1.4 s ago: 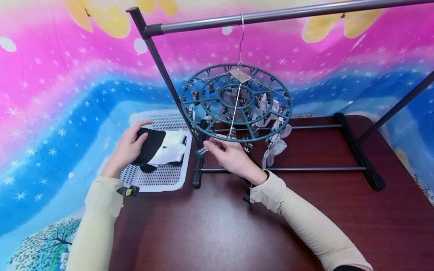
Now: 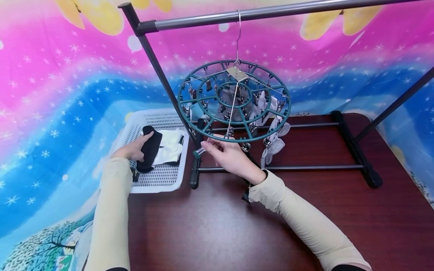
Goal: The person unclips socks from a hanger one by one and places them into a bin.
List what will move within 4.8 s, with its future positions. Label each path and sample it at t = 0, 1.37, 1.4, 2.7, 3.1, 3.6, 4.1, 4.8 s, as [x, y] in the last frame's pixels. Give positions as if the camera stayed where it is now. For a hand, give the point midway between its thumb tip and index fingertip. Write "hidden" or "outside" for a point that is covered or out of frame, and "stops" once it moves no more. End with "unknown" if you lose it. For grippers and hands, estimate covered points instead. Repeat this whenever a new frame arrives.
black sock: hidden hidden hidden [247, 166] [247, 166] [238, 169] [221, 173] [199, 177]
left hand: [149, 145] [151, 145] [152, 145] [189, 167] [208, 164] [237, 172] [229, 173] [206, 178]
right hand: [206, 149] [206, 150] [206, 150] [278, 108] [279, 112] [274, 119] [268, 126] [262, 122]

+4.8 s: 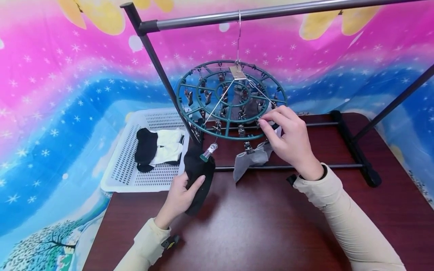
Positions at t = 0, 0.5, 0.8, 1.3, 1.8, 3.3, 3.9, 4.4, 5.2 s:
black sock: [199, 175] [197, 177] [194, 177] [193, 177] [194, 178] [191, 178] [187, 179] [181, 176] [159, 144]
left hand: [206, 178] [203, 179] [200, 179] [199, 179] [199, 179] [194, 180] [190, 180] [183, 177] [161, 135]
right hand: [262, 122] [246, 143] [225, 166] [209, 152] [205, 149] [208, 143] stops

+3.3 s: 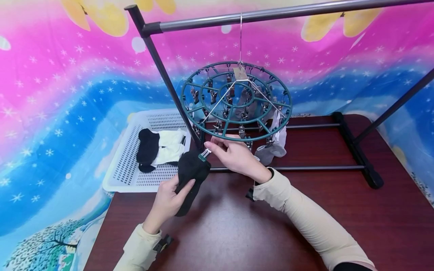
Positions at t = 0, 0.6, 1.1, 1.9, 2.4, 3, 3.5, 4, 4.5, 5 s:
black sock: [192, 178] [188, 180] [182, 177] [160, 144] [161, 139] [174, 141] [173, 145] stops
left hand: [195, 181] [191, 181] [185, 177] [162, 135] [164, 117] [179, 135] [176, 141] [173, 143] stops

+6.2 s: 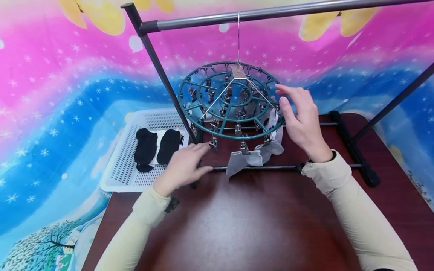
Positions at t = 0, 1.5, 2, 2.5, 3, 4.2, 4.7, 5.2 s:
grey sock: [237, 163] [201, 179] [196, 177] [195, 178] [194, 178] [197, 182] [192, 191] [184, 188]
left hand: [215, 157] [196, 177] [189, 176] [188, 176] [187, 177] [190, 181] [189, 185] [180, 180]
right hand: [280, 92] [275, 117] [272, 118] [273, 114] [218, 160] [203, 151] [206, 146] [206, 147]

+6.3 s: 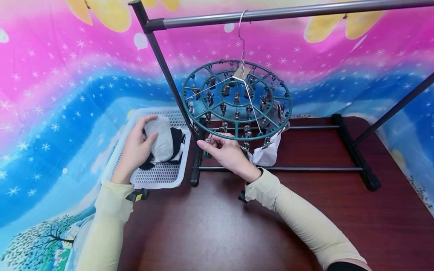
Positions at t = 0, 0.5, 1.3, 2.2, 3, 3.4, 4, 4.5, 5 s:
grey sock: [161, 137] [167, 123] [172, 125] [166, 133] stops
left hand: [158, 122] [164, 115] [172, 122] [154, 133] [160, 143] [161, 143] [169, 135] [199, 156] [241, 170]
right hand: [207, 148] [206, 148] [206, 148] [204, 149] [203, 148] [201, 143] [231, 135] [283, 91] [280, 101]

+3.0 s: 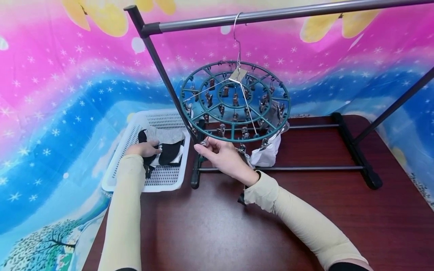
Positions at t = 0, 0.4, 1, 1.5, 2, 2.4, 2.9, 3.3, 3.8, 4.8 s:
grey sock: hidden [244, 168] [244, 168] [244, 168] [244, 168] [234, 178] [212, 180] [208, 183] [211, 185] [214, 185]
left hand: [160, 145] [161, 145] [168, 137] [198, 158] [241, 171] [229, 177] [209, 174] [206, 177] [209, 178] [210, 180]
right hand: [201, 151] [199, 146] [228, 137] [281, 92] [279, 102] [280, 107] [270, 116] [262, 119] [221, 159] [217, 149]

